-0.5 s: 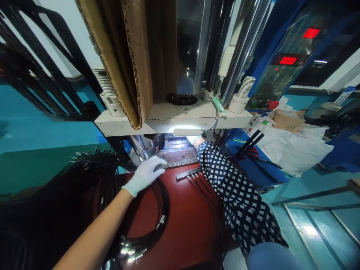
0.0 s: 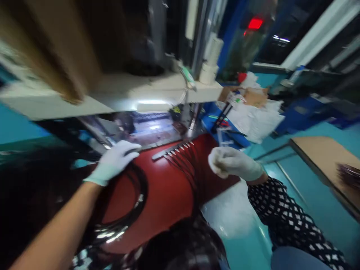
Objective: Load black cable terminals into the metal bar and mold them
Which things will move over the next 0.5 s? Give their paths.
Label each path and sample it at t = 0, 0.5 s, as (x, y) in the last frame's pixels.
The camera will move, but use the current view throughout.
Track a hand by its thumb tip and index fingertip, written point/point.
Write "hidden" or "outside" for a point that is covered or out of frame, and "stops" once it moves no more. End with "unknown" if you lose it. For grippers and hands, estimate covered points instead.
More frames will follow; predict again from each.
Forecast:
left hand: (139, 153)/(140, 149) (168, 153)/(166, 151)
right hand: (217, 160)/(214, 165) (250, 185)/(251, 187)

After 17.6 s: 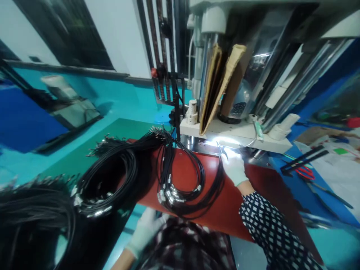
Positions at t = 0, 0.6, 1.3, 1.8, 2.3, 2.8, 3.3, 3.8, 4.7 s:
slotted metal bar: hidden hidden hidden hidden hidden (216, 156) (212, 153) (216, 176) (220, 168)
bunch of black cables with terminals: hidden (109, 150) (93, 139) (216, 215) (238, 218) (241, 221) (239, 217) (234, 217) (227, 223)
left hand: (167, 211)/(164, 205) (114, 158)/(111, 150) (92, 148)/(83, 152) (206, 250)/(204, 232) (210, 267)/(211, 247) (215, 160)/(212, 158) (206, 153)/(204, 152) (219, 171)/(215, 184) (223, 169)/(217, 176)
right hand: (223, 155)/(226, 149) (224, 175)/(224, 166) (221, 181)/(219, 172) (247, 223)/(218, 176) (264, 176)/(255, 171) (239, 177)/(236, 175) (232, 176)/(231, 182) (218, 184)/(215, 191) (211, 187)/(210, 192)

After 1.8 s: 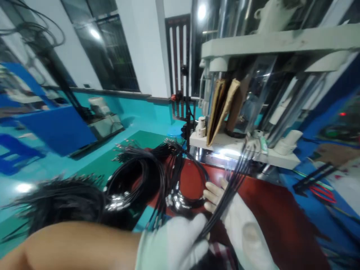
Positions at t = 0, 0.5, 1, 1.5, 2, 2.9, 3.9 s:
slotted metal bar: hidden hidden (223, 168) (218, 165) (221, 185) (225, 178) (223, 180)
bunch of black cables with terminals: (217, 214) (243, 231) (244, 230) (243, 228) (237, 225) (231, 232) (238, 228)
left hand: (207, 244)/(206, 233) outside/(217, 266) (221, 171)/(219, 170) (212, 164)/(211, 163) (224, 180)/(220, 193) (228, 178)/(222, 186) (224, 179)/(220, 188)
right hand: (240, 216)/(221, 181) (265, 185)/(259, 182) (243, 186)/(241, 186) (237, 187)/(236, 192) (222, 192)/(220, 200) (216, 195)/(216, 201) (224, 188)/(224, 199)

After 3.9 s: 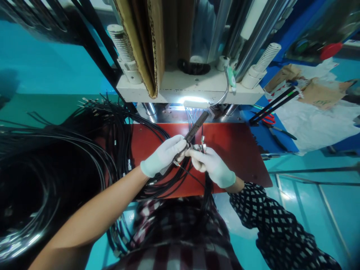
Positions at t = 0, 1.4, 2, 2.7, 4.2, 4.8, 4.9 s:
left hand: (187, 140)/(184, 151) (186, 141)/(183, 153) (185, 142)/(184, 153) (189, 145)/(186, 151) stops
right hand: (189, 150)/(190, 162) (195, 161)/(192, 153) (193, 155)/(193, 159) (181, 156)/(188, 160) (183, 156)/(192, 165) (193, 154)/(197, 152) (194, 150)/(195, 153)

